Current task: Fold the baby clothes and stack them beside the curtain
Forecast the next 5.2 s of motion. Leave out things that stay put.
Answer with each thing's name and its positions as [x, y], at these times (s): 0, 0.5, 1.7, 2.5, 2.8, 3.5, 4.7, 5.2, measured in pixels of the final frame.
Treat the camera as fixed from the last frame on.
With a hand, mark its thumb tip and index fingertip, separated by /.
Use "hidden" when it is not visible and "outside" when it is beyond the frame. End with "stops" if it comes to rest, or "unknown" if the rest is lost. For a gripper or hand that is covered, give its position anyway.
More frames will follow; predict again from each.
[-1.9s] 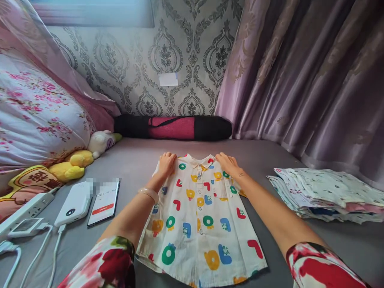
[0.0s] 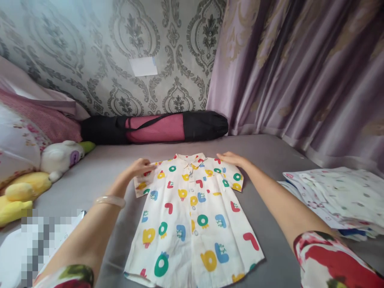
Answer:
left hand: [158, 166]/[151, 169] [142, 175]/[136, 176] [138, 172]/[137, 174] [186, 167]/[179, 160] [180, 174]/[178, 166] [144, 240]/[134, 232] [150, 233]/[150, 227] [164, 217]/[165, 199]
right hand: [216, 156]/[221, 164] [227, 163]/[231, 163] [239, 167]/[234, 165] [191, 165]/[197, 158] [200, 167]/[205, 159] [228, 245]/[217, 219] [225, 228]/[223, 223] [210, 222]/[209, 200]

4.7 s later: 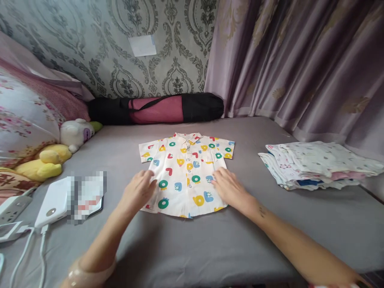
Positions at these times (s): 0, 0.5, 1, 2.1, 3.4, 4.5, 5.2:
left hand: [156, 182]/[156, 181] [166, 177]/[167, 166] [167, 176]/[167, 169] [235, 151]/[234, 150] [191, 146]/[187, 144] [188, 152]/[191, 146] [182, 149]/[184, 145]
right hand: [213, 181]/[213, 179] [202, 178]/[203, 165] [208, 200]/[201, 184] [230, 184]/[233, 189] [213, 201]/[211, 202] [197, 143]/[201, 137] [189, 145]/[189, 139]

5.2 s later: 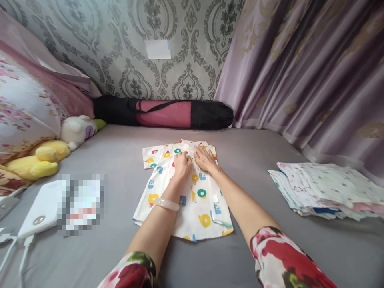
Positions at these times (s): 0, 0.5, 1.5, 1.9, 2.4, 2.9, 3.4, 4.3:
white baby shirt with colorful letters: [187, 187] [183, 185] [186, 187] [185, 187] [193, 190] [197, 189] stops
left hand: [188, 158]/[189, 154] [187, 161]/[190, 160] [149, 192]/[144, 196] [150, 192]/[146, 196] [171, 196]/[171, 195] [172, 202]/[177, 193] [179, 212]/[182, 191] [179, 212]/[183, 192]
right hand: [196, 154]/[196, 147] [206, 201]/[205, 183] [143, 167]/[145, 163] [151, 160]/[149, 160] [186, 156]/[186, 153] [196, 155]/[197, 148] [184, 157]/[184, 149] [176, 153]/[180, 146]

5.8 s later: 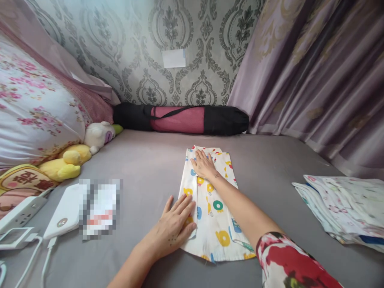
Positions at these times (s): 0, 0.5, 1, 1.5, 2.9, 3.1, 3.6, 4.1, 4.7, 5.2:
right hand: [192, 159]/[196, 152] [199, 158]/[203, 151] [204, 157]/[208, 151] [211, 155]/[216, 150] [175, 199]/[179, 182] [174, 205]/[176, 187] [218, 205]/[219, 187] [219, 238]/[217, 210] [224, 254]/[215, 229] [248, 245]/[230, 225]

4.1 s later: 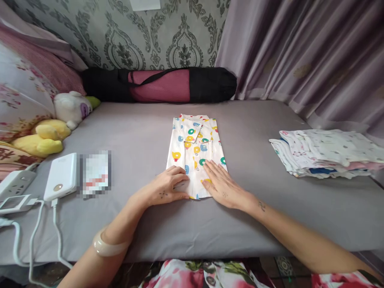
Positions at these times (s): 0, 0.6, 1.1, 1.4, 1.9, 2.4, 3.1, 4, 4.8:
white baby shirt with colorful letters: [197, 155] [198, 152] [198, 153] [197, 153] [197, 146] [197, 145] stops
left hand: [189, 198]/[191, 182] [185, 180]/[186, 182] [163, 187]/[181, 179] [168, 180]/[178, 176] [174, 167]/[173, 171] [175, 162]/[166, 170] [171, 162]/[170, 155] [192, 167]/[190, 154] [193, 164]/[190, 150]
right hand: [203, 182]/[203, 165] [207, 193]/[200, 177] [227, 185]/[213, 174] [230, 180]/[215, 176] [224, 169]/[222, 175] [223, 162]/[222, 167] [225, 160]/[223, 157] [204, 171]/[196, 160] [199, 167]/[192, 155]

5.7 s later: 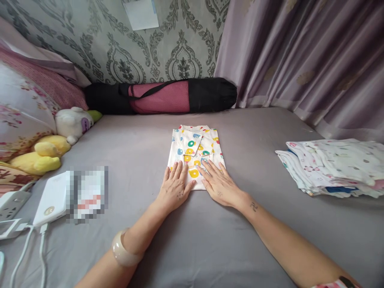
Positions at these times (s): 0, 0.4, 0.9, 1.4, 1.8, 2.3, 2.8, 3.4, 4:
white baby shirt with colorful letters: [196, 157] [196, 157] [196, 158] [198, 157] [197, 156] [198, 156] [200, 190] [198, 166] [199, 162]
left hand: [194, 182]/[187, 165] [186, 176]/[178, 162] [191, 180]/[188, 166] [199, 188]/[201, 186] [185, 182]/[195, 176] [164, 184]/[184, 173] [159, 222]/[178, 215] [171, 156]/[173, 162] [175, 149]/[175, 151]

